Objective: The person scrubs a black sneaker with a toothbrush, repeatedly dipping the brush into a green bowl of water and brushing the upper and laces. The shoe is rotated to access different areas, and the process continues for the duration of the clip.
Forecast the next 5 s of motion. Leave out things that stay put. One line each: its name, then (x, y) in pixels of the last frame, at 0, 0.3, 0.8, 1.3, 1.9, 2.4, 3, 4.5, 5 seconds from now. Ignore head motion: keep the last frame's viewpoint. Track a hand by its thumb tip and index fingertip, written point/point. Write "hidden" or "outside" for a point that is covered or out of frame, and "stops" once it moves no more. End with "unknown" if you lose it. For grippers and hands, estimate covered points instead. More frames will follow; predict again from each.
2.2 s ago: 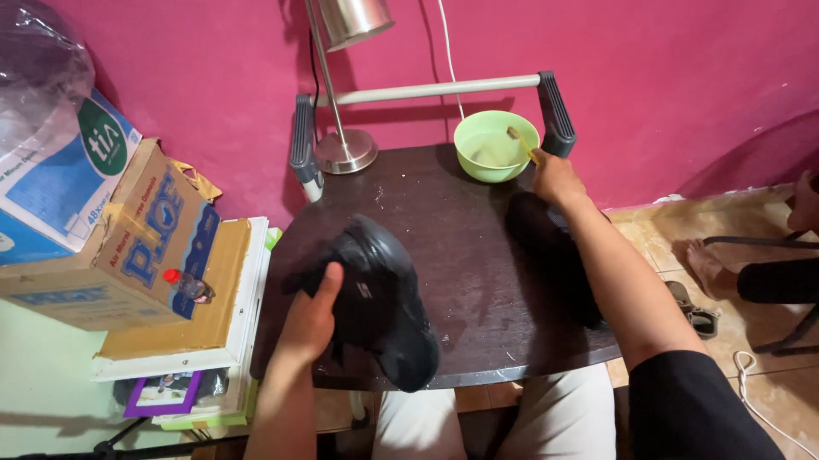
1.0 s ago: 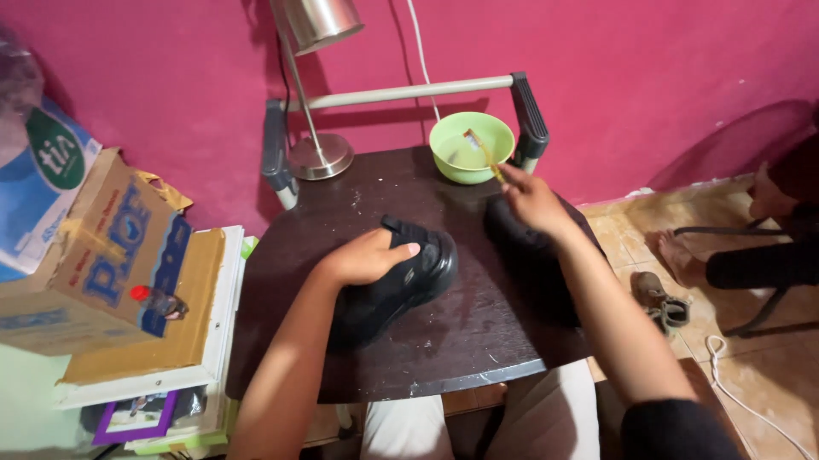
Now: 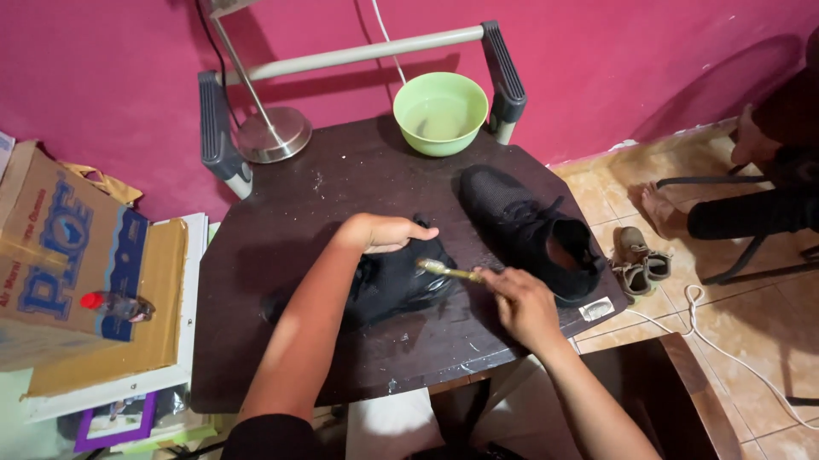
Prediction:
yellow toothbrush: (457, 273) (451, 282) (434, 299) (416, 319) (445, 279) (461, 277) (473, 285) (446, 286) (429, 293)
left hand: (429, 224)/(416, 232) (426, 218)/(420, 234) (438, 225)/(421, 228) (447, 224)/(422, 225) (441, 221)/(421, 236) (438, 219)/(421, 241) (432, 214)/(422, 249) (454, 212)/(420, 240) (463, 233)/(435, 236)
right hand: (494, 288)/(481, 280) (486, 301)/(468, 288) (473, 322)/(453, 297) (459, 343)/(440, 315) (481, 317)/(468, 296) (495, 309)/(484, 291) (505, 313)/(492, 293) (481, 319)/(465, 302) (470, 326)/(454, 295)

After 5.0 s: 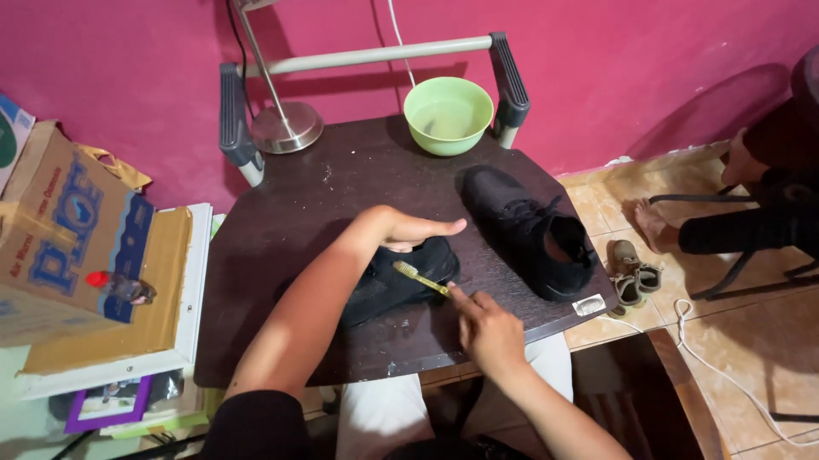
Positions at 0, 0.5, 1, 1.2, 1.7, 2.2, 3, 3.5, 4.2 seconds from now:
black sneaker: (380, 281) (381, 282) (383, 282) (384, 283) (381, 282) (383, 280) (367, 272) (366, 259) (362, 255)
yellow toothbrush: (427, 282) (425, 281) (419, 301) (409, 329) (428, 309) (428, 308) (475, 278) (480, 326) (452, 316)
left hand: (465, 222)/(436, 229) (460, 216)/(438, 221) (415, 267)/(410, 246) (407, 262)/(403, 243) (404, 239)/(393, 235) (398, 241)/(390, 231) (359, 227)/(345, 210) (391, 290)/(404, 267) (417, 317)/(400, 295)
right hand: (465, 315)/(451, 285) (460, 313)/(447, 281) (456, 330)/(439, 307) (451, 351)/(430, 326) (471, 334)/(453, 315) (466, 328)/(453, 319) (499, 302)/(487, 287) (506, 357)/(493, 333) (477, 351)/(471, 322)

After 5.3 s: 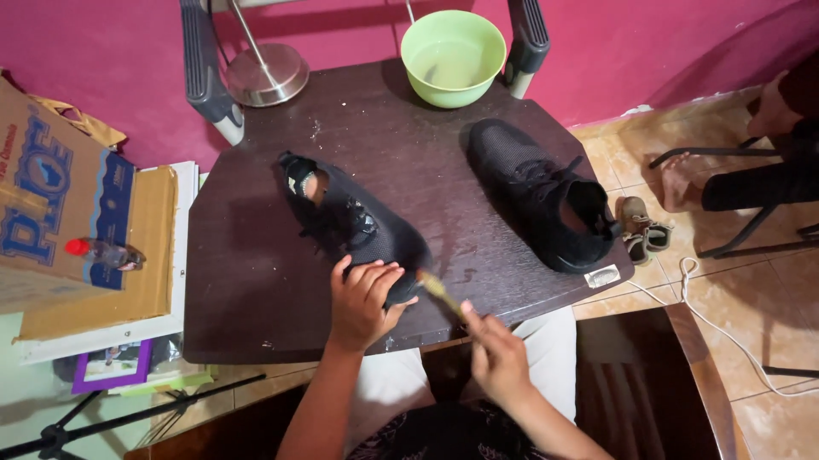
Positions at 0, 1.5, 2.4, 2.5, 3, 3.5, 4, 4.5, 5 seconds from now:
black sneaker: (354, 227) (354, 230) (334, 253) (330, 254) (340, 252) (345, 256) (399, 240) (396, 227) (395, 225)
yellow toothbrush: (445, 298) (457, 279) (416, 304) (417, 307) (426, 288) (415, 299) (524, 267) (468, 250) (463, 256)
left hand: (419, 295)/(400, 273) (415, 302)/(398, 276) (346, 339)/(359, 325) (346, 334)/(355, 325) (348, 341)/(366, 327) (357, 343)/(372, 327) (475, 265)/(476, 227) (441, 210)/(454, 190) (436, 207)/(453, 188)
right hand: (478, 334)/(468, 307) (495, 315)/(480, 283) (462, 334)/(438, 306) (465, 334)/(441, 309) (472, 321)/(446, 290) (465, 326)/(433, 300) (535, 325)/(537, 283) (497, 316)/(486, 258) (503, 310)/(481, 261)

